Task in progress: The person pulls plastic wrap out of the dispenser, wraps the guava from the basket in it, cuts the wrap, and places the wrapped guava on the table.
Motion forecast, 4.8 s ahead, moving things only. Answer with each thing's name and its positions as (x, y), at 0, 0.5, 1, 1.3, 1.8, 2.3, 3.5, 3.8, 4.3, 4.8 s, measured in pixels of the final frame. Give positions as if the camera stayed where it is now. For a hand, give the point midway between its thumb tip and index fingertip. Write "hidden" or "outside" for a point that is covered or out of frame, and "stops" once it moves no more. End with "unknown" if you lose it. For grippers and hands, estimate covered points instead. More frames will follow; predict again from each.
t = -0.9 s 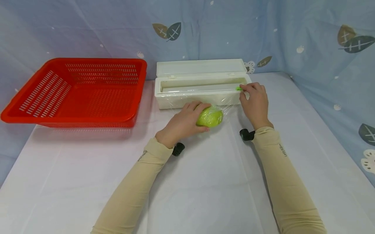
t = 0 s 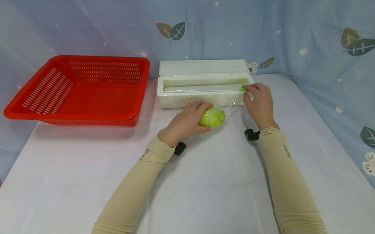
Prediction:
small green slide cutter: (243, 89) (242, 89) (242, 90) (239, 90) (238, 90) (236, 89) (233, 90) (230, 90) stops
right hand: (246, 89) (244, 89) (243, 90) (241, 90) (240, 90) (237, 91) (234, 92) (231, 93) (230, 93) (228, 94)

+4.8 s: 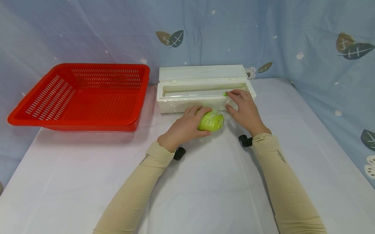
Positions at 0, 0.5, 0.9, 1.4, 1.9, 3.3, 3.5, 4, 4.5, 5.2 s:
small green slide cutter: (227, 94) (225, 95) (223, 94) (223, 95) (223, 95) (217, 95) (215, 95) (214, 96) (210, 96) (208, 96)
right hand: (226, 99) (224, 99) (223, 99) (223, 99) (223, 99) (217, 101) (215, 102) (214, 102) (210, 104) (206, 104)

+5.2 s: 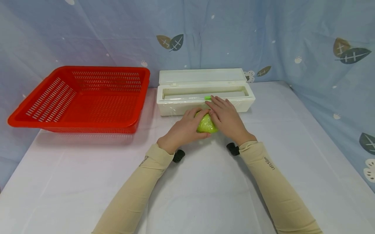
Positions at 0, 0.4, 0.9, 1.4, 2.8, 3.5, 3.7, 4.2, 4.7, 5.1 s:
left hand: (208, 124) (208, 123) (207, 123) (208, 123) (205, 122) (198, 124) (196, 124) (195, 107) (203, 96) (188, 92)
right hand: (206, 107) (204, 108) (202, 109) (205, 104) (206, 114) (197, 122) stops

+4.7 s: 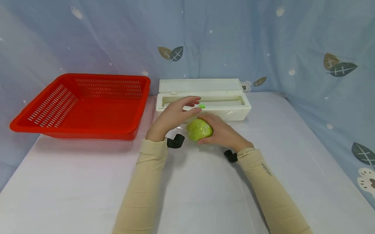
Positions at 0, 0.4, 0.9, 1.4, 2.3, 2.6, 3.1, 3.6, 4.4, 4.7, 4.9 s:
small green slide cutter: (202, 106) (202, 106) (202, 106) (202, 107) (198, 107) (193, 107) (192, 107) stops
left hand: (201, 104) (187, 100) (195, 107) (198, 108) (196, 108) (194, 107) (193, 107) (193, 106) (191, 107) stops

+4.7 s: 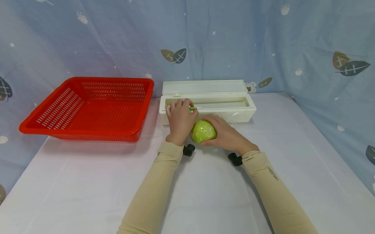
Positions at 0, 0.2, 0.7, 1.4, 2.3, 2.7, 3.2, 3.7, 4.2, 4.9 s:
small green slide cutter: (192, 109) (192, 108) (192, 109) (190, 109) (189, 108) (188, 109) (187, 109) (187, 109) (187, 109) (184, 109)
left hand: (193, 108) (192, 109) (191, 109) (190, 110) (190, 107) (190, 107) (189, 108) (187, 108) (187, 108) (184, 107)

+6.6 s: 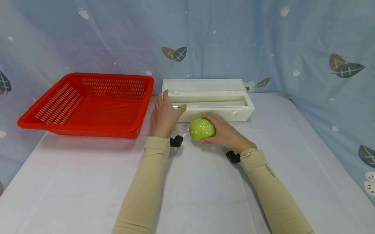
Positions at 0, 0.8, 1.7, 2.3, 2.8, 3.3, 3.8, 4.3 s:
small green slide cutter: (178, 107) (174, 106) (170, 106) (168, 106) (166, 106) (164, 106) stops
left hand: (174, 97) (170, 98) (168, 98) (166, 98) (165, 98) (163, 97) (161, 98) (163, 104)

